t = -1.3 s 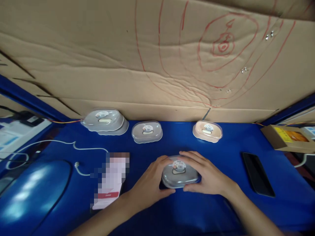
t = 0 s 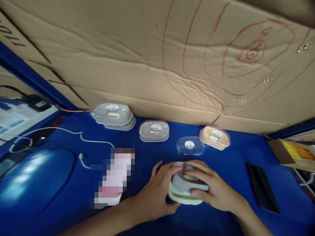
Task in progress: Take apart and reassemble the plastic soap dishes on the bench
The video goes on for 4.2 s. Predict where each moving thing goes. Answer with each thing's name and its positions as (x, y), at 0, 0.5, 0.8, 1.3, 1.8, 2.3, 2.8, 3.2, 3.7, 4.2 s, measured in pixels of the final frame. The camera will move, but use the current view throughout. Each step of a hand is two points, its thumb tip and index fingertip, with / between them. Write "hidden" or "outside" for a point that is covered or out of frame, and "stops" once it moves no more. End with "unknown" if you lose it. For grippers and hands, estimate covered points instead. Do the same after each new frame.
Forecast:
clear soap dish lid with sticker: (190, 146) (190, 146) (190, 146) (190, 146) (190, 146) (190, 146) (189, 141) (188, 144) (177, 161) (177, 162)
grey slotted soap dish tray: (189, 180) (189, 157) (190, 155) (189, 153) (180, 164) (179, 173) (180, 172) (180, 172) (177, 166) (177, 165)
cream soap dish base: (185, 193) (193, 197) (193, 196) (184, 183) (178, 171) (179, 174) (179, 172) (180, 172) hidden hidden
left hand: (175, 201)/(181, 169) (181, 213)/(184, 192) (182, 214)/(179, 194) (178, 205)/(175, 184) (171, 182)/(174, 156) (172, 190)/(179, 164) (167, 188)/(177, 166) (167, 186)/(172, 154) (166, 179)/(171, 153) (166, 179)/(171, 152)
right hand: (190, 195)/(183, 174) (191, 171)/(185, 158) (193, 171)/(187, 159) (195, 167)/(188, 160) (190, 179)/(180, 175) (190, 178)/(183, 169) (193, 157)/(192, 145) (200, 156)/(196, 146) (191, 171)/(190, 165) (193, 178)/(181, 175)

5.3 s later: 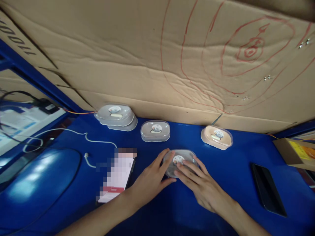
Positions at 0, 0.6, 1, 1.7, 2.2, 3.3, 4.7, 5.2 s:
clear soap dish lid with sticker: (179, 162) (183, 172) (183, 171) (183, 159) (186, 148) (184, 128) stops
grey slotted soap dish tray: (179, 165) (183, 175) (183, 174) (183, 162) (186, 151) (183, 130) stops
clear soap dish lid with sticker: (217, 136) (217, 136) (217, 136) (217, 136) (217, 136) (216, 135) (208, 142) (208, 142)
peach slotted soap dish tray: (217, 138) (217, 138) (217, 138) (217, 138) (217, 138) (215, 138) (184, 179) (191, 173)
cream soap dish base: hidden hidden hidden hidden hidden hidden (184, 180) (184, 189)
left hand: (173, 178)/(176, 152) (176, 192)/(181, 160) (175, 190)/(181, 160) (169, 174)/(176, 159) (170, 176)/(179, 160) (171, 181)/(180, 166) (177, 196)/(177, 168) (173, 201)/(180, 163)
right hand: (194, 184)/(174, 174) (185, 190)/(179, 168) (184, 191)/(178, 167) (192, 176)/(187, 173) (195, 165)/(187, 160) (211, 148)/(213, 136) (185, 199)/(179, 175) (192, 186)/(187, 172)

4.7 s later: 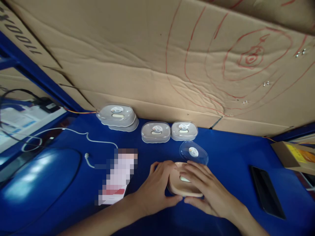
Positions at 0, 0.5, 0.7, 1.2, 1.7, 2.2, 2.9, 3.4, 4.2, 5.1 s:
peach slotted soap dish tray: (186, 180) (192, 174) (197, 169) (197, 162) (199, 162) (199, 162) (199, 162) (199, 161) (180, 188) (176, 177)
cream soap dish base: (185, 182) (185, 191) (186, 189) (192, 194) (193, 194) (185, 199) (175, 183) (176, 187) (180, 187) (176, 176)
left hand: (177, 197)/(178, 169) (173, 203)/(181, 165) (173, 201)/(182, 170) (176, 214)/(187, 179) (183, 195)/(183, 166) (159, 153)/(170, 156) (163, 158)/(180, 164) (162, 161)/(178, 166) (173, 173)/(181, 168) (164, 158)/(180, 165)
right hand: (186, 201)/(180, 177) (193, 188)/(188, 174) (197, 182)/(195, 171) (197, 175)/(193, 163) (197, 185)/(189, 179) (184, 227)/(174, 186) (201, 172)/(196, 171) (200, 177)/(196, 167) (192, 184)/(185, 171) (199, 167)/(193, 155)

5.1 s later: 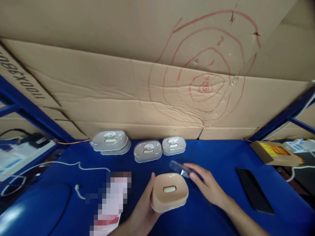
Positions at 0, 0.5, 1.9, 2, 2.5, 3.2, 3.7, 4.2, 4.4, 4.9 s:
clear soap dish lid with sticker: (181, 169) (170, 188) (198, 147) stops
peach slotted soap dish tray: (170, 191) (169, 193) (198, 149) stops
clear soap dish lid with sticker: (148, 149) (148, 149) (148, 149) (148, 149) (153, 160) (172, 184) (179, 163) stops
grey slotted soap dish tray: (148, 151) (148, 151) (148, 151) (148, 151) (152, 163) (172, 188) (175, 199) (175, 191) (175, 191) (192, 188)
cream soap dish base: hidden hidden hidden hidden hidden hidden (175, 197) (175, 194) (175, 194) (176, 221)
left hand: (156, 174)/(173, 179) (156, 174)/(178, 178) (164, 182)/(167, 179) (163, 181)/(164, 170) (151, 171)/(152, 155) (168, 206)/(168, 171) (163, 221)/(170, 176) (172, 209)/(164, 171) (174, 211)/(164, 171) outside/(177, 197)
right hand: (189, 177)/(183, 166) (178, 206)/(169, 189) (206, 158)/(199, 147) (207, 159)/(199, 147) (193, 169)/(187, 166) (180, 196)/(176, 174) (186, 174)/(185, 160) (185, 211)/(177, 174) (183, 210)/(174, 183) (202, 206)/(190, 183)

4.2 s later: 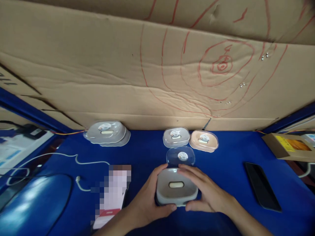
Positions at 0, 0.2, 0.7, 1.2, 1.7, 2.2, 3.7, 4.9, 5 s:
grey slotted soap dish tray: (177, 186) (177, 186) (195, 183) (185, 185) (186, 184) (186, 184) (187, 194) (180, 195) (178, 193)
cream soap dish base: (177, 191) (177, 190) (178, 215) (188, 221) (191, 222) (192, 223) (189, 223) (184, 192) (183, 189)
left hand: (173, 206)/(165, 166) (175, 208)/(165, 165) outside/(179, 192) (178, 222)/(180, 213) (178, 226)/(183, 216) (179, 225)/(184, 216) (171, 229)/(185, 211) (169, 207)/(180, 182) (169, 205)/(179, 182)
right hand: (187, 209)/(179, 170) (185, 207)/(176, 178) (205, 202)/(193, 179) (200, 202)/(190, 175) (246, 167)/(261, 165) (247, 165)/(259, 165) (193, 218)/(182, 184) (192, 210)/(179, 192) (190, 207)/(178, 185)

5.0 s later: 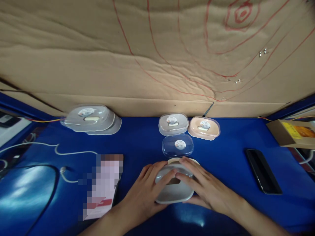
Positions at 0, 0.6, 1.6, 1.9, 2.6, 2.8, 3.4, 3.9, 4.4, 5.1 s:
clear soap dish lid with sticker: (178, 146) (178, 146) (183, 151) (186, 146) (181, 163) (182, 170) (178, 176) (174, 173) (176, 177) (177, 177)
grey slotted soap dish tray: (174, 183) (176, 183) (177, 182) (177, 183) (171, 172) (173, 174) (172, 173) (173, 175) stops
cream soap dish base: (180, 179) (179, 181) (178, 181) (178, 181) (170, 171) (170, 171) (171, 171) hidden hidden hidden
left hand: (165, 194)/(176, 172) (166, 196)/(175, 172) (164, 199)/(177, 181) (162, 198)/(178, 183) (167, 186)/(158, 158) (171, 191)/(159, 161) (169, 188)/(160, 156) (168, 192)/(163, 158) (164, 189)/(167, 165) (168, 193)/(168, 168)
right hand: (187, 196)/(174, 176) (189, 202)/(182, 165) (191, 163)/(188, 150) (195, 159)/(193, 144) (196, 179)/(192, 159) (198, 184)/(193, 163) (196, 188)/(190, 170) (189, 187)/(183, 170) (189, 188)/(180, 164) (187, 198)/(186, 155)

